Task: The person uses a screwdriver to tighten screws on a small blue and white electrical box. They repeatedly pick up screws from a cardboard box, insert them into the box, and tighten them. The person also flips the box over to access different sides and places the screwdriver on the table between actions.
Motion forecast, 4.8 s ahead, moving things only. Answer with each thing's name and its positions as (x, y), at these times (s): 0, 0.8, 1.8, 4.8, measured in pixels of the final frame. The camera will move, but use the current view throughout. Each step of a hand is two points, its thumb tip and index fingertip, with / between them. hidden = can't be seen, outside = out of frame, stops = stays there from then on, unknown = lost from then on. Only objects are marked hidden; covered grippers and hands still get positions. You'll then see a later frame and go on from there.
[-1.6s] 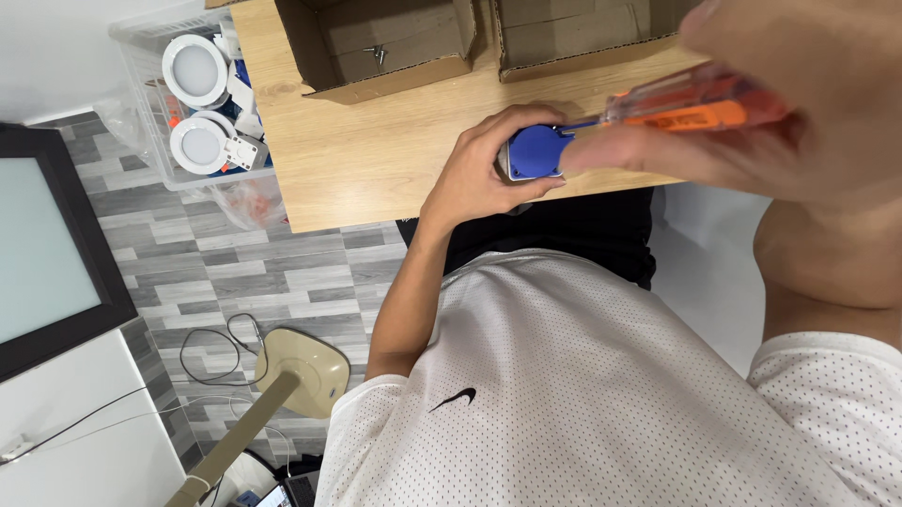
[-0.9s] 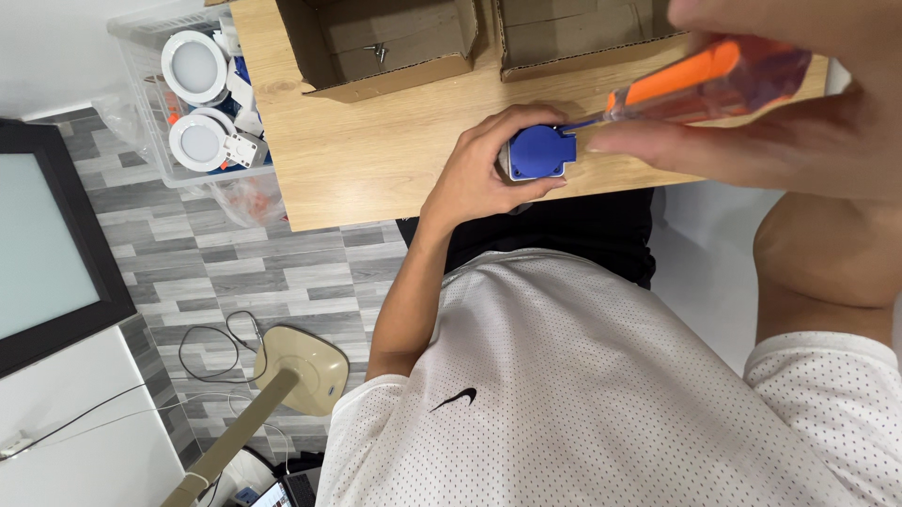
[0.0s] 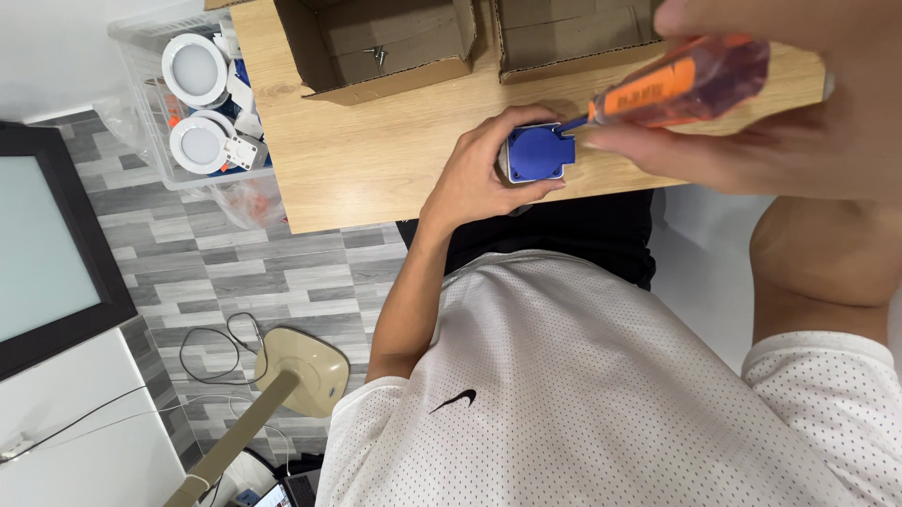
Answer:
orange-handled screwdriver: (641, 97) (639, 107) (647, 103) (608, 112)
left hand: (566, 193)/(554, 124) (566, 193)/(556, 127) (567, 192)/(558, 130) (554, 168)/(539, 125)
right hand: (606, 132)/(671, 24) (593, 153)/(640, 34) (562, 154)/(652, 39) (545, 123)/(543, 134)

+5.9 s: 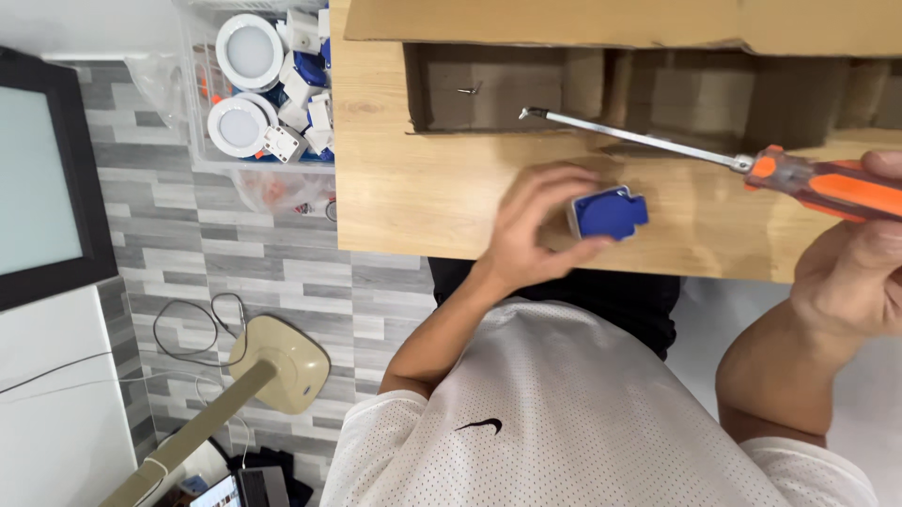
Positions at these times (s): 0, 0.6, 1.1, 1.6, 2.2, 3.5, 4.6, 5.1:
orange-handled screwdriver: (761, 169) (789, 228) (792, 241) (829, 234) (825, 197) (782, 219) (746, 219) (776, 220)
small silver screw: (620, 193) (613, 180) (613, 180) hidden hidden (590, 185) stops
small silver screw: (524, 113) (545, 194) (563, 202) (597, 204) (647, 211) (658, 209) (634, 198) (665, 208)
left hand: (615, 253)/(593, 192) (557, 206)/(552, 194) (558, 208)/(565, 201) (618, 235)/(611, 192) (621, 241)/(626, 189) (625, 262)/(619, 178) stops
right hand: outside/(878, 182) outside/(884, 235) outside/(881, 229) outside outside/(863, 146) (791, 236)/(768, 184) (686, 264)/(702, 190) (791, 247)/(822, 150)

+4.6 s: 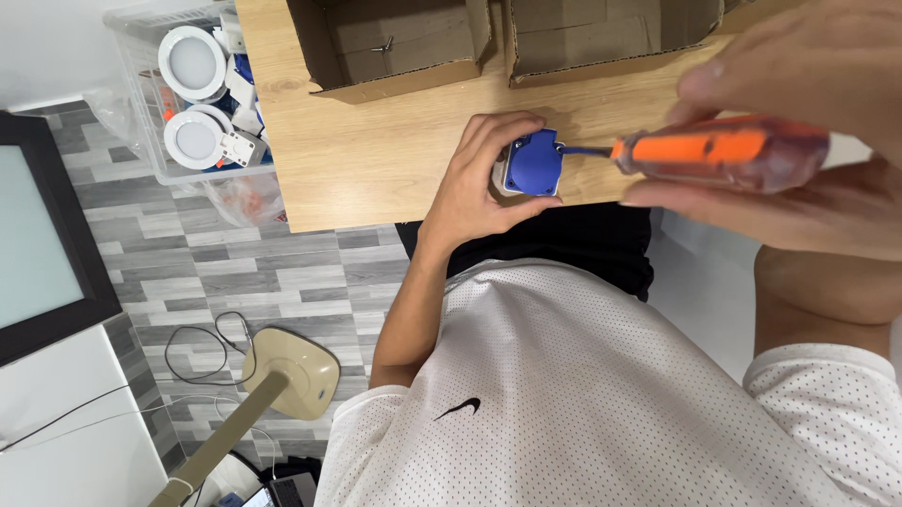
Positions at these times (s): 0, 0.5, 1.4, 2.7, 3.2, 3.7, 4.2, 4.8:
orange-handled screwdriver: (669, 151) (663, 140) (658, 143) (666, 131) (646, 141) (659, 165) (638, 148) (653, 141)
small silver screw: (560, 149) (559, 148) (560, 151) (596, 156) (594, 154) (607, 155) (604, 154) (594, 152)
right hand: (621, 208)/(623, 129) (689, 166)/(681, 55) (603, 216)/(678, 80) (669, 162)/(666, 65) (564, 216)/(645, 89) (641, 218)/(645, 113) (596, 219)/(637, 118) (588, 194)/(639, 86)

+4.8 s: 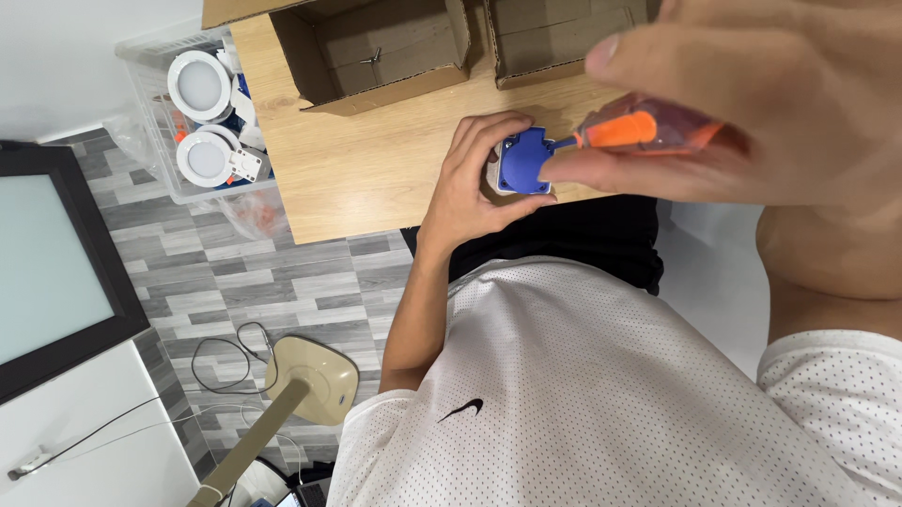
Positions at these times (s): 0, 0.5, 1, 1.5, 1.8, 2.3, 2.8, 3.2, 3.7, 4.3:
orange-handled screwdriver: (620, 130) (623, 158) (585, 130) (724, 120) (628, 96) (505, 38) (591, 60) (636, 93) (658, 172) (651, 175)
blue and white electrical box: (521, 162) (522, 163) (518, 162) (528, 182) (525, 172) (532, 172) (516, 185) (494, 191) stops
small silver screw: (509, 142) (508, 143) (496, 152) hidden hidden hidden (501, 174) (471, 181) stops
small silver screw: (548, 145) (544, 144) (532, 136) (535, 154) (530, 144) (534, 142) (528, 162) (509, 169) stops
small silver screw: hidden hidden hidden hidden hidden (362, 60) (383, 44) (393, 93) (448, 182) (438, 190)
left hand: (560, 210)/(533, 133) (560, 213)/(531, 133) (561, 183)/(503, 144) (584, 211)/(523, 160) (576, 208)/(530, 154) (580, 205)/(539, 150) (573, 231)/(516, 153) (472, 201)/(438, 163) (446, 192)/(447, 180) (430, 204)/(432, 196)
right hand: (561, 187)/(601, 76) (621, 188)/(590, 113) (572, 174)/(567, 74) (743, 173)/(680, 136) (749, 110)/(670, 89) (554, 54)/(578, 1) (676, 88)/(685, 47) (743, 120)/(783, 74) (762, 188)/(818, 151) (759, 185)/(798, 150)

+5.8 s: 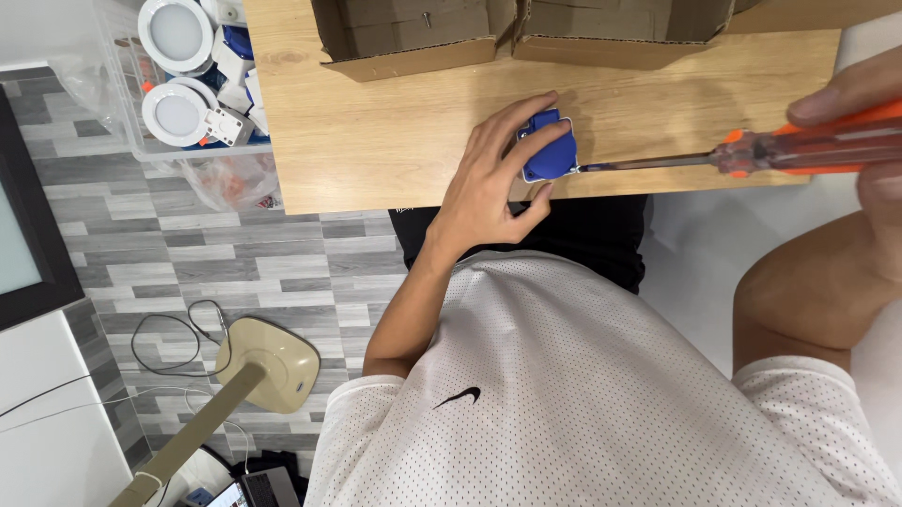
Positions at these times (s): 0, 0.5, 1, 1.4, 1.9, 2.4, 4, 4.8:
orange-handled screwdriver: hidden (722, 142) (717, 135) (720, 122) (724, 128) (722, 142) (712, 147) (705, 158)
left hand: (553, 191)/(569, 134) (549, 188)/(567, 134) (565, 186)/(560, 127) (576, 192)/(558, 123) (580, 198)/(556, 127) stops

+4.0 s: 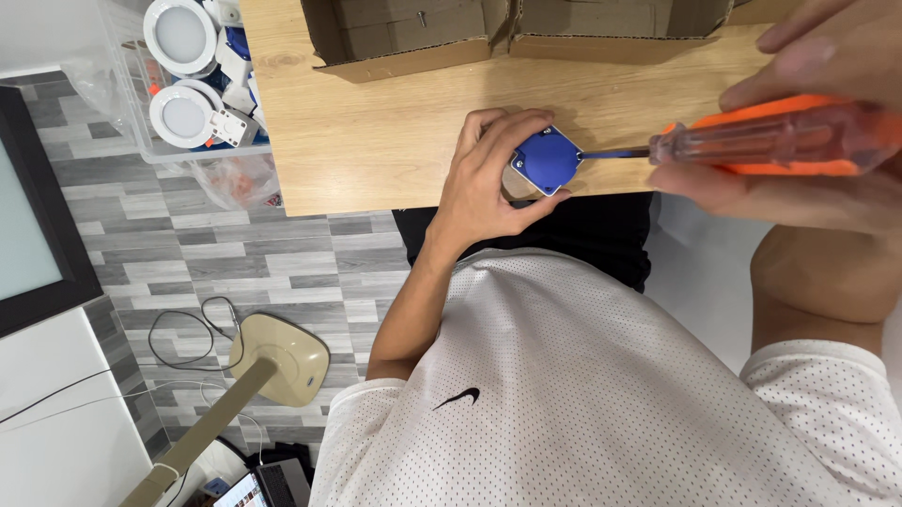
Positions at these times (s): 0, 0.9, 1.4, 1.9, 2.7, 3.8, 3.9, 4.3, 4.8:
orange-handled screwdriver: (712, 144) (706, 155) (715, 170) (705, 167) (707, 174) (699, 182) (692, 183) (692, 155) (696, 184)
right hand: (663, 153)/(710, 113) (692, 167)/(670, 149) (710, 205)/(684, 143) (608, 221)/(775, 110) (640, 212)/(784, 125) (720, 211)/(682, 200) (718, 222)/(664, 171) (659, 185)/(728, 100) (764, 188)/(698, 173)

